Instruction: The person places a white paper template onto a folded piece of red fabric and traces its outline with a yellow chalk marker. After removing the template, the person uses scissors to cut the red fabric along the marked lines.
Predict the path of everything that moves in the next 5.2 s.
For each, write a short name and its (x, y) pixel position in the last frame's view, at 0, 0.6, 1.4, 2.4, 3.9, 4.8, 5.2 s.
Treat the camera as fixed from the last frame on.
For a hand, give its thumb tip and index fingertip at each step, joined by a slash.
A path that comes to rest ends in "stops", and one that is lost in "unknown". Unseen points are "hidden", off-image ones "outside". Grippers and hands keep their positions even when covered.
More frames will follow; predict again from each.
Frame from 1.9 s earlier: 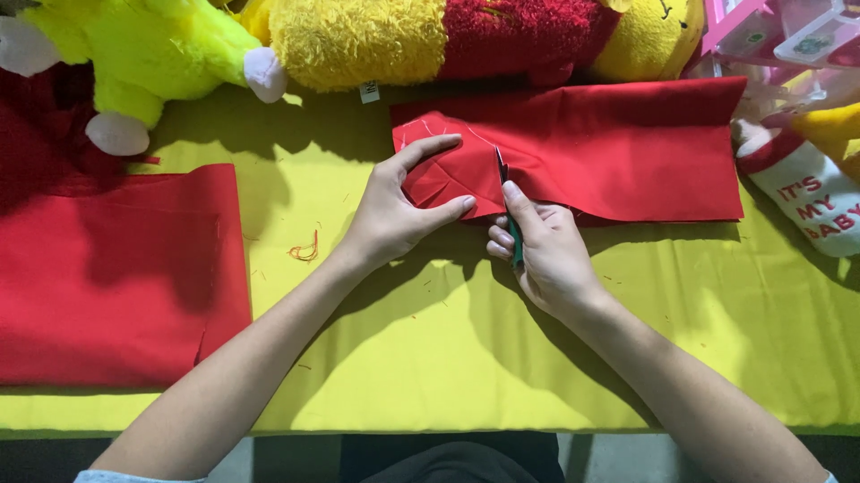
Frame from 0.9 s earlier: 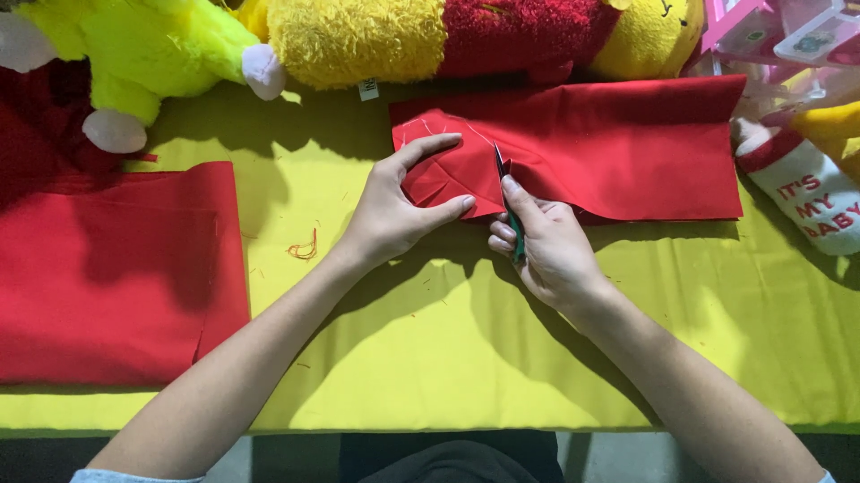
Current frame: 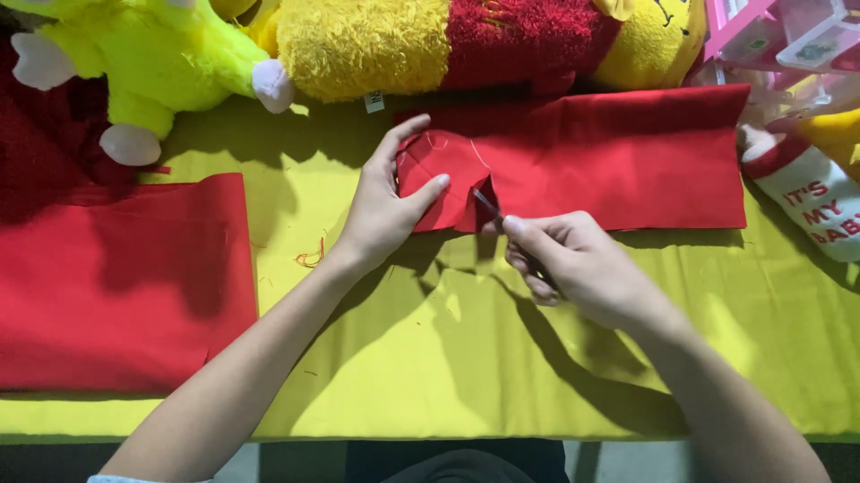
small green-handled scissors: (513, 231) (516, 203) (525, 201) (520, 197) stops
left hand: (443, 177)/(428, 114) (447, 141)/(440, 102) (465, 179)/(467, 143) (466, 185)/(465, 135) (464, 188)/(456, 123) stops
right hand: (507, 222)/(515, 266) (515, 186)/(500, 209) (525, 196)/(501, 193) (519, 183)/(512, 225) (516, 188)/(501, 219) stops

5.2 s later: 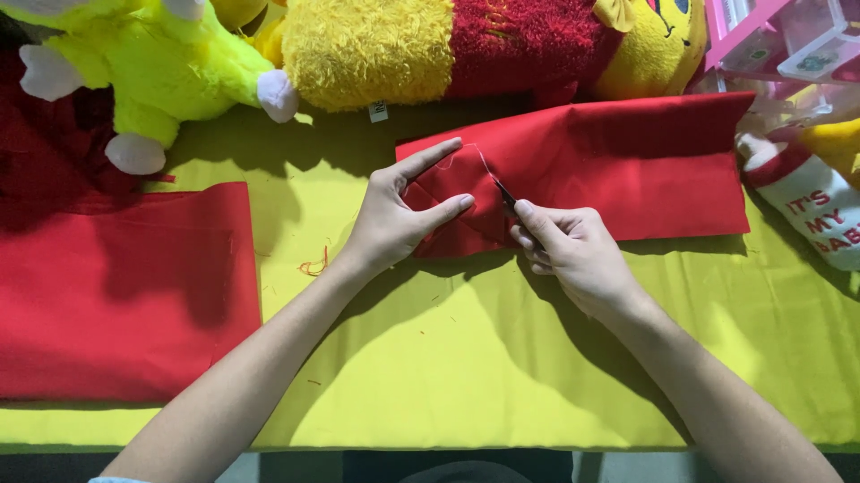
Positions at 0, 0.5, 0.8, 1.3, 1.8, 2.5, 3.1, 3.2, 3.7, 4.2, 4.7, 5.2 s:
left hand: (468, 200)/(460, 136) (469, 200)/(461, 136) (468, 200)/(460, 137) (469, 200)/(461, 138) (473, 203)/(465, 139) (474, 206)/(466, 142) (475, 211)/(467, 146) (475, 209)/(467, 146) (476, 212)/(469, 146) (480, 219)/(470, 145) stops

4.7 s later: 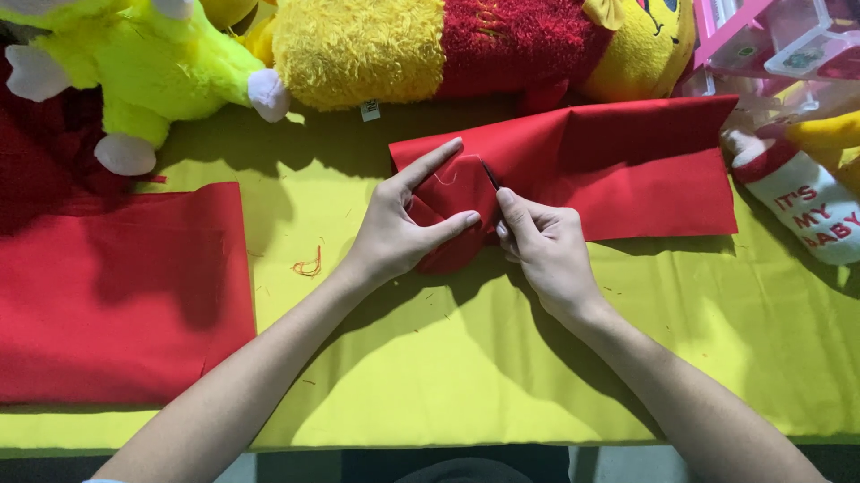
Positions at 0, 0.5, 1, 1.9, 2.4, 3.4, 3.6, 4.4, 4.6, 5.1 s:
small green-handled scissors: (505, 203) (505, 202) (505, 201) (520, 194) (517, 182) (519, 193) stops
left hand: (472, 216)/(459, 138) (473, 220)/(463, 139) (475, 222)/(463, 140) (449, 185)/(437, 120) (465, 176)/(453, 118) (469, 209)/(470, 146) stops
right hand: (503, 192)/(495, 234) (502, 194)/(491, 229) (500, 192)/(491, 231) (519, 185)/(520, 238) (518, 172)/(493, 184) (513, 192)/(493, 197) (514, 191)/(494, 195) (513, 192)/(493, 191) (513, 195)/(494, 191) (511, 194)/(493, 200)

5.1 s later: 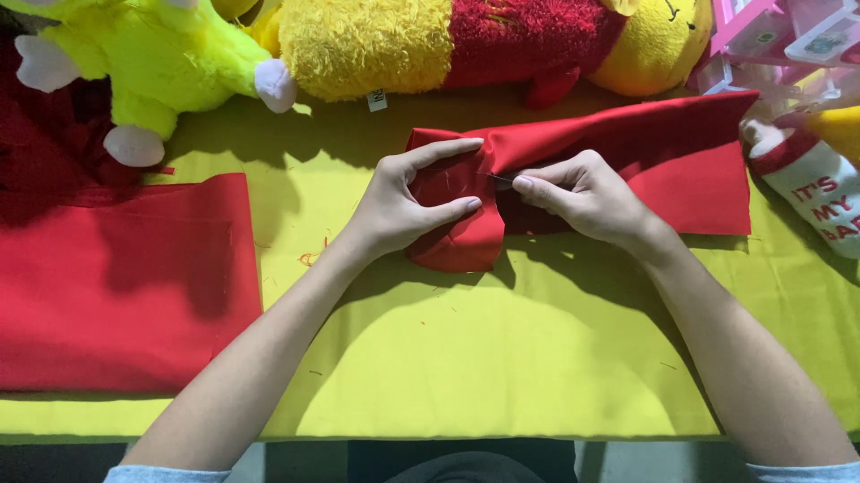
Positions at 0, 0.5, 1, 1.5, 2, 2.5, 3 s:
left hand: (477, 205)/(481, 138) (478, 206)/(482, 138) (479, 209)/(483, 141) (479, 209)/(485, 141) (478, 210)/(484, 141) (468, 193)/(468, 128) (459, 199)/(460, 148)
right hand: (522, 186)/(503, 191) (519, 188)/(504, 196) (515, 189)/(519, 216) (513, 190)/(520, 219) (512, 190)/(518, 219) (519, 179)/(498, 178) (524, 190)/(501, 183)

